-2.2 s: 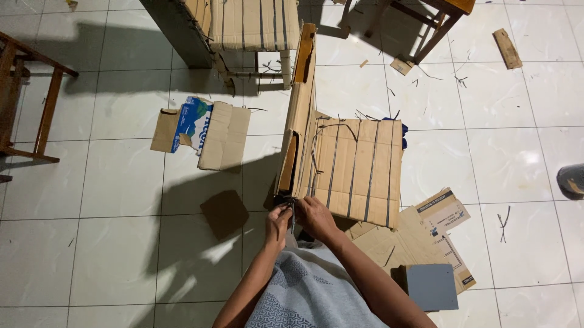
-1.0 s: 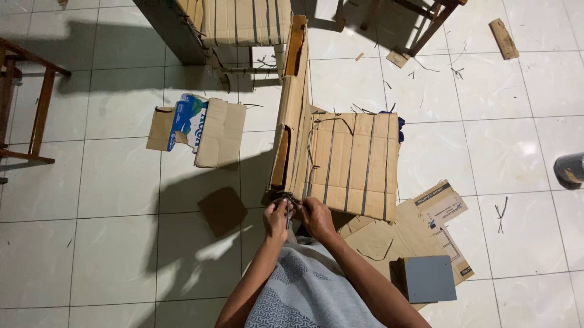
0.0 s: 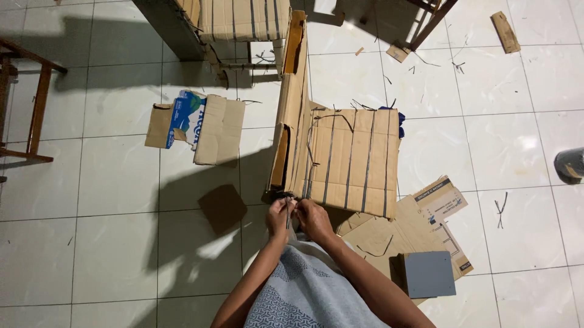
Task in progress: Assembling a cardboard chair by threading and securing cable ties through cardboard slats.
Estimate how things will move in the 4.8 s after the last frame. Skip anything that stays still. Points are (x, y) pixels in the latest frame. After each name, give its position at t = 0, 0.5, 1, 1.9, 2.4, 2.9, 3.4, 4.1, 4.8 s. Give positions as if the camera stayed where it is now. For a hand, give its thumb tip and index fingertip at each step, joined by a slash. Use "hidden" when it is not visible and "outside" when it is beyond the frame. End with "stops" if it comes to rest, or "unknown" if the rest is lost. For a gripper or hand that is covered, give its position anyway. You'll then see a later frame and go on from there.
gray plastic tying string: (288, 200) (287, 197) (288, 197) (289, 199) (292, 206) (298, 189) stops
gray plastic tying string: (313, 126) (313, 126) (313, 126) (313, 126) (313, 126) (313, 126) (313, 126) (323, 135) (316, 163)
left hand: (295, 200)/(293, 200) (290, 202)/(289, 201) (290, 201)/(290, 201) (295, 199)/(291, 199) (294, 206)/(282, 209) (266, 240)/(262, 241) (247, 252)/(241, 252) (247, 233)/(251, 237) (328, 203)/(335, 183)
right hand: (297, 210)/(300, 208) (294, 197)/(295, 197) (299, 197)/(299, 198) (294, 210)/(301, 220) (296, 218)/(303, 228) (320, 210)/(323, 210) (319, 186)/(318, 186) (325, 184)/(326, 184) (334, 192)/(331, 189)

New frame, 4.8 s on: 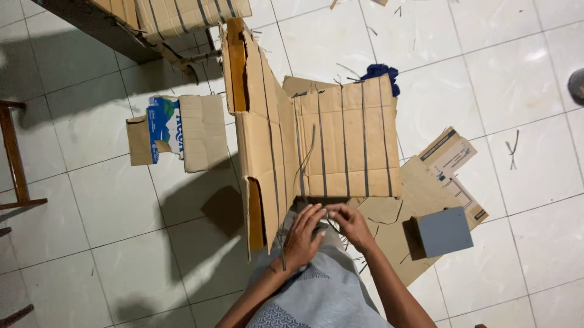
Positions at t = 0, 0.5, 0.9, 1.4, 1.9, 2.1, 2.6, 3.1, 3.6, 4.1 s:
gray plastic tying string: (304, 182) (319, 231) (298, 249) (278, 127) (281, 25) (283, 47) (289, 94) (297, 122) (309, 136) (310, 106)
left hand: (323, 232)/(327, 210) (300, 244)/(302, 248) (248, 278)/(256, 282) (209, 138)/(221, 140) (231, 32)/(234, 36) (243, 60)/(248, 71) (249, 100)/(248, 108) (250, 148)/(249, 153) (249, 194)/(253, 192) (270, 202)/(269, 196)
right hand: (328, 214)/(325, 209) (334, 223)/(335, 224) (333, 225)/(331, 226) (315, 142)/(308, 143) (297, 65)/(292, 51) (293, 81)/(290, 65) (296, 117)/(292, 106) (319, 169)/(315, 159) (344, 202)/(339, 193) (342, 189)/(336, 180)

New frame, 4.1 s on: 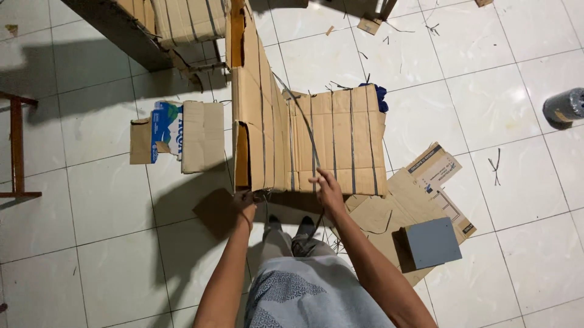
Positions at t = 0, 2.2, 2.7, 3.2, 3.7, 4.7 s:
gray plastic tying string: (297, 105) (271, 162) (270, 174) (279, 184) (278, 186) (278, 191)
left hand: (254, 195)/(254, 191) (239, 197)/(240, 187) (241, 193)/(239, 165) (260, 180)/(257, 178) (256, 180)/(260, 181) (271, 200)/(276, 198)
right hand: (321, 177)/(316, 168) (279, 200)/(277, 206) (273, 193)/(270, 196) (283, 202)/(278, 204) (284, 192)/(279, 193) (280, 203)/(278, 201)

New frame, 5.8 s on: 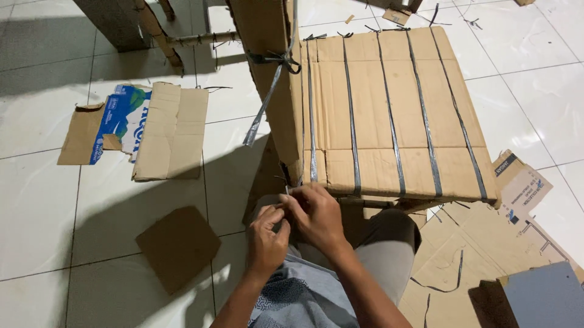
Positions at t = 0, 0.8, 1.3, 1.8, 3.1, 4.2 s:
gray plastic tying string: (289, 191) (291, 194) (290, 208) (291, 187) (284, 202) (296, 178)
left hand: (286, 222)/(288, 217) (281, 215)/(285, 212) (268, 245)/(273, 246) (268, 197)/(276, 198) (210, 217)/(233, 238) (238, 97)/(251, 114)
right hand: (288, 199)/(293, 197) (296, 201)/(292, 203) (295, 205)/(290, 189) (290, 195)/(291, 197) (294, 198)/(300, 213) (317, 202)/(309, 199)

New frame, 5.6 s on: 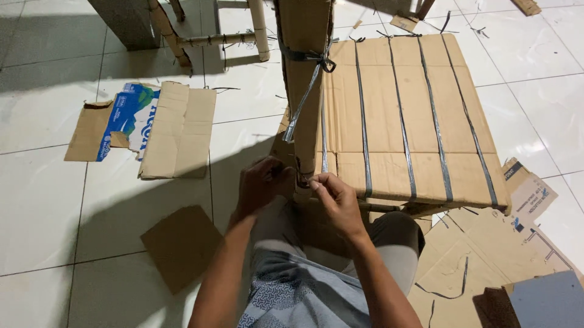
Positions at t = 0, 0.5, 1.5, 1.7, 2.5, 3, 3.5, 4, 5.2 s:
gray plastic tying string: (304, 180) (296, 187) (309, 186) (317, 187) (305, 181) (307, 177) (305, 178) (304, 181) (296, 186)
left hand: (292, 170)/(282, 168) (298, 202)/(294, 202) (312, 285)/(320, 272) (299, 206)/(304, 193) (296, 185)/(299, 180) (295, 184)/(299, 180) (297, 185)/(297, 181) (297, 192)/(294, 193) (283, 188)/(287, 189)
right hand: (314, 183)/(309, 183) (305, 187)/(300, 181) (309, 191)/(302, 187) (311, 192)/(303, 189) (308, 181)/(308, 178) (301, 186)/(301, 179) (302, 188)/(299, 185) (302, 193)/(296, 194) (301, 194)/(295, 192)

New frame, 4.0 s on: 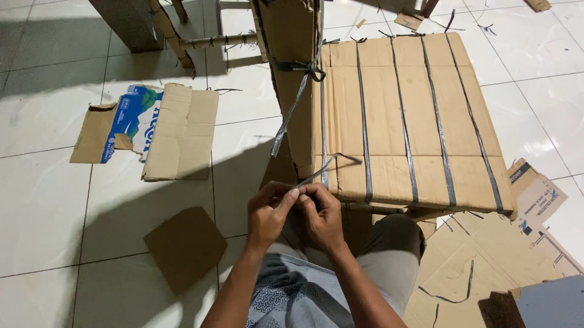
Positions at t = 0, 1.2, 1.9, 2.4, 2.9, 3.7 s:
left hand: (298, 193)/(295, 195) (284, 189)/(288, 190) (268, 155)/(268, 165) (277, 179)/(281, 194) (272, 159)/(274, 180) (282, 170)/(277, 168)
right hand: (303, 194)/(297, 195) (303, 196)/(296, 194) (323, 186)/(322, 180) (341, 193)/(335, 208) (354, 168)/(350, 187) (371, 190)/(360, 199)

